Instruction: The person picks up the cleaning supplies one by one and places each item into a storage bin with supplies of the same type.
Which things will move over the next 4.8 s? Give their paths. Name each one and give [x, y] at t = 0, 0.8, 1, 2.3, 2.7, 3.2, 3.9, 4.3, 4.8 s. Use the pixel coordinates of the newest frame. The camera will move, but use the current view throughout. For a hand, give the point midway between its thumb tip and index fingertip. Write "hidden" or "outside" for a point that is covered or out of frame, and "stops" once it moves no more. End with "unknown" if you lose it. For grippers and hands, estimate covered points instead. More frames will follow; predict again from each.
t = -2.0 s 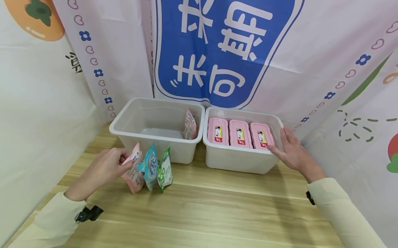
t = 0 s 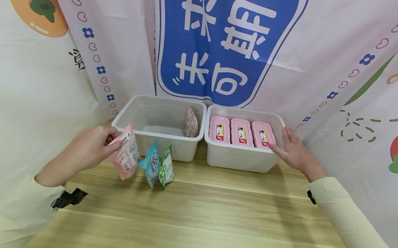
pink detergent pouch: [125, 153] [116, 134] [114, 127] [123, 99] [130, 100] [135, 105] [139, 112] [139, 116] [141, 119]
left hand: [116, 144] [106, 120] [104, 112] [113, 83] [120, 84] [126, 91] [131, 102] [131, 107] [133, 113]

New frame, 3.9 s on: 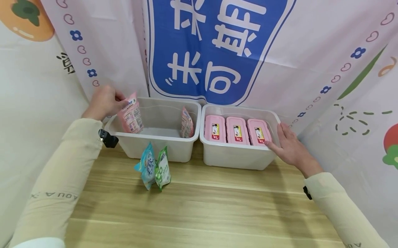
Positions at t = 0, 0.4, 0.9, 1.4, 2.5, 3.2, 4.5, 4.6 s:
pink detergent pouch: [131, 115] [132, 119] [133, 122] [133, 123] [131, 124] stops
left hand: [123, 104] [124, 110] [126, 115] [126, 118] [124, 120] [118, 117] [137, 150] [138, 153]

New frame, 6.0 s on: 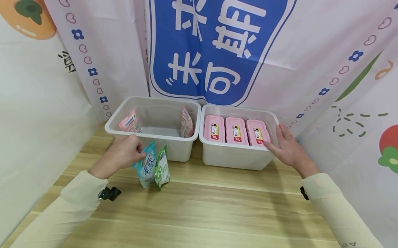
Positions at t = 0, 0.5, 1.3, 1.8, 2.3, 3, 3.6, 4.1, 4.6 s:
blue detergent pouch: [146, 165] [143, 164] [140, 156] [139, 152] [137, 144] [132, 124] [136, 106] [139, 104] [145, 111]
left hand: [136, 157] [134, 156] [132, 144] [131, 139] [129, 130] [123, 107] [125, 87] [129, 86] [138, 95]

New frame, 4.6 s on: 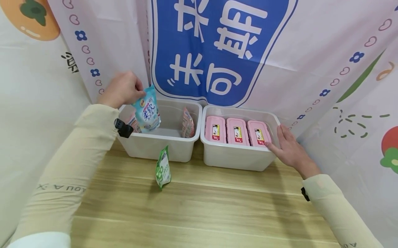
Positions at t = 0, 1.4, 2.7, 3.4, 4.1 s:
blue detergent pouch: [147, 111] [149, 121] [149, 124] [148, 125] [145, 124]
left hand: [140, 95] [142, 113] [141, 120] [140, 120] [135, 116]

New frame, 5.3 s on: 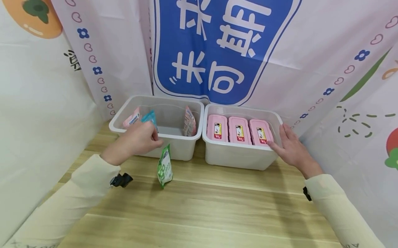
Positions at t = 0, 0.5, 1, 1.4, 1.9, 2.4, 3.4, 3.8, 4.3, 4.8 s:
green and white detergent pouch: [165, 167] [165, 167] [165, 167] [165, 166] [164, 167] [161, 165] [158, 155] [156, 149] [155, 141] [154, 129]
left hand: [154, 145] [156, 159] [153, 160] [153, 160] [151, 159] [149, 157] [146, 145] [144, 139] [144, 130] [144, 116]

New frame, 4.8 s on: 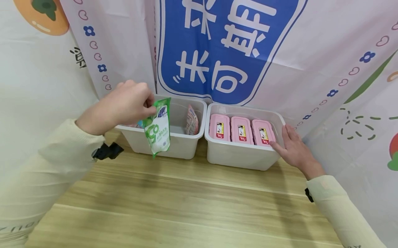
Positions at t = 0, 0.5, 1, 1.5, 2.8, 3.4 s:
green and white detergent pouch: [157, 127] [161, 113] [162, 104] [168, 103] [173, 118] [170, 121]
left hand: [148, 113] [153, 96] [153, 87] [160, 86] [165, 110] [162, 112]

